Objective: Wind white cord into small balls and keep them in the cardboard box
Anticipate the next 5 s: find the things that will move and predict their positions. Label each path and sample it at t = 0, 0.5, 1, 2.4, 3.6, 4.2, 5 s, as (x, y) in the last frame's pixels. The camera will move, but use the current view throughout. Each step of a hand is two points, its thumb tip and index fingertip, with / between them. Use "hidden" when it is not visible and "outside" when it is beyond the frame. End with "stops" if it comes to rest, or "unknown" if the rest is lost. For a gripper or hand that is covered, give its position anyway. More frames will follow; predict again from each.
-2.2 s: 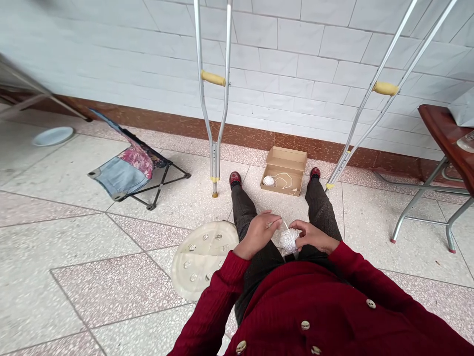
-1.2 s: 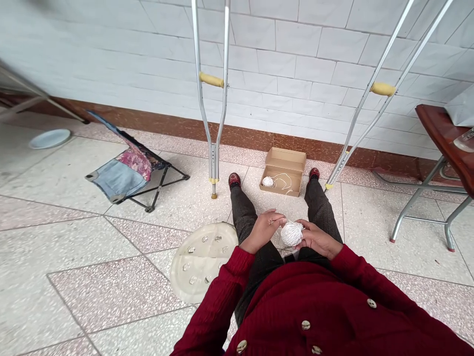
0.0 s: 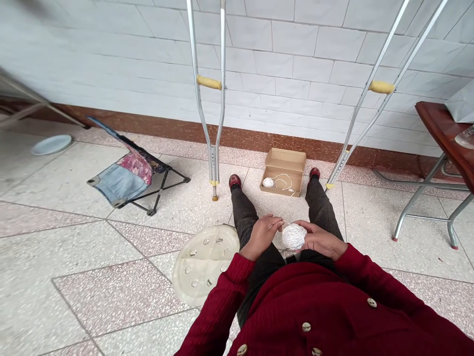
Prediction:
white cord ball: (293, 236) (306, 205) (292, 236) (299, 211) (300, 203) (290, 233) (298, 220)
left hand: (283, 221)/(282, 232) (291, 240)/(287, 253) (285, 221)/(284, 231) (293, 236)/(292, 247) (296, 243)/(293, 256) (285, 226)/(288, 234) (291, 239)/(290, 245)
right hand: (300, 245)/(292, 228) (305, 208)/(309, 203) (298, 243)/(292, 231) (305, 219)/(300, 200) (302, 207)/(303, 198) (298, 239)/(292, 226) (297, 228)/(301, 217)

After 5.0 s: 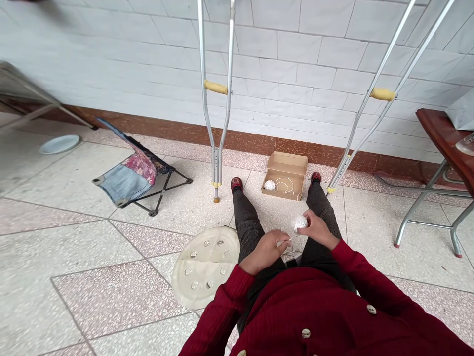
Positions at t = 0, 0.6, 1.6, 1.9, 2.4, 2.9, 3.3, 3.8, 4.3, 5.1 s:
white cord ball: (300, 223) (301, 215) (306, 211) (304, 216) (295, 238) (302, 213) (301, 231) (307, 211) (304, 223) (307, 207)
left hand: (293, 242)/(292, 249) (298, 243)/(298, 256) (298, 238)/(298, 250) (294, 243)/(288, 256) (287, 224)/(290, 232) (295, 243)/(292, 254) (290, 232)/(291, 238) (297, 236)/(299, 247) (293, 237)/(291, 247) (299, 246)/(300, 258)
right hand: (298, 231)/(302, 220) (306, 217)/(303, 215) (310, 216)/(306, 202) (301, 224)/(304, 211) (303, 247)/(295, 226) (303, 218)/(306, 208) (303, 239)/(299, 225) (315, 212)/(308, 209) (303, 232)/(304, 219) (309, 210)/(311, 206)

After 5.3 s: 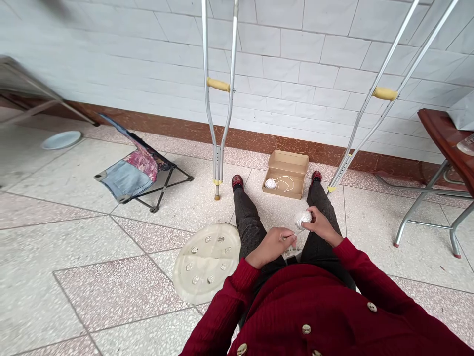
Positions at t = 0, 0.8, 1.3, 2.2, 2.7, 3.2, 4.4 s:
white cord ball: (304, 219) (303, 206) (296, 228) (300, 216) (300, 224) (302, 213) (255, 191)
left hand: (296, 237)/(296, 248) (296, 235)/(296, 245) (290, 221)/(291, 227) (289, 216)/(294, 216) (281, 221)/(284, 224) (294, 229)/(294, 236) (297, 222)/(297, 230)
right hand: (302, 224)/(305, 214) (307, 209)/(305, 204) (297, 234)/(297, 223) (308, 213)/(298, 213) (307, 219)/(300, 219) (310, 207)/(302, 211) (295, 216)/(293, 223)

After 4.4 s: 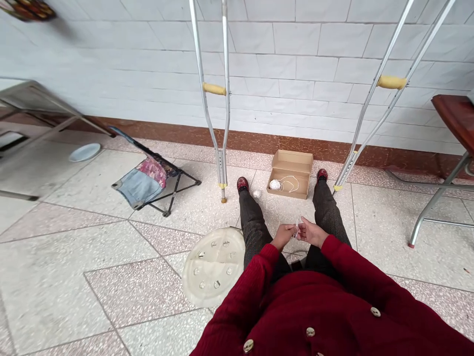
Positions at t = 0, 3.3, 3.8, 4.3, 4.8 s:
white cord ball: (257, 195) (289, 188) (282, 179) stops
small coil of white cord: (298, 230) hidden (292, 216) (299, 215) (301, 222)
left hand: (300, 226)/(300, 234) (286, 184)/(287, 175) (288, 202)/(293, 203) (294, 216)/(300, 206) (295, 221)/(293, 232)

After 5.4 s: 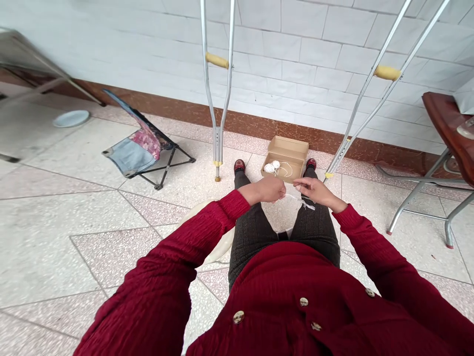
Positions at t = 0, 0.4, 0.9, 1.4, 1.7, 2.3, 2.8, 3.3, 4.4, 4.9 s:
small coil of white cord: (293, 195) (296, 199) (294, 198) (292, 193) (287, 184) (287, 187) (287, 190) (288, 188) (287, 193) (287, 186)
left hand: (280, 195)/(279, 201) (286, 197)/(284, 198) (280, 187)/(278, 191) (279, 189)/(279, 196) (285, 199)/(284, 208) (283, 195)/(280, 203) (284, 191)/(285, 199) (286, 203)/(283, 210) (285, 195)/(285, 205) (286, 202)/(283, 213)
right hand: (297, 188)/(292, 183) (292, 202)/(287, 199) (297, 203)/(293, 205) (292, 194)/(286, 193) (287, 185)/(283, 181) (291, 189)/(285, 189) (289, 191)/(282, 190) (290, 190)/(285, 188) (291, 208)/(281, 191) (290, 207)/(283, 186)

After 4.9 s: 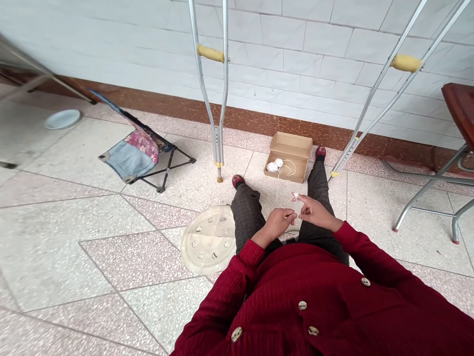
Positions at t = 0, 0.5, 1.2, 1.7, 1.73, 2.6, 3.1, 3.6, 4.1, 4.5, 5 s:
small coil of white cord: (296, 196) (301, 205) (300, 207) (293, 220) (294, 218) (302, 212) (296, 220) (303, 195) (304, 201) (296, 216) (300, 196)
right hand: (301, 218)/(292, 196) (307, 224)/(294, 205) (306, 227)/(294, 207) (304, 240)/(290, 225) (305, 238)/(291, 223) (311, 228)/(297, 213) (304, 241)/(294, 227) (306, 221)/(298, 196) (314, 223)/(298, 200) (305, 240)/(294, 223) (306, 219)/(296, 192)

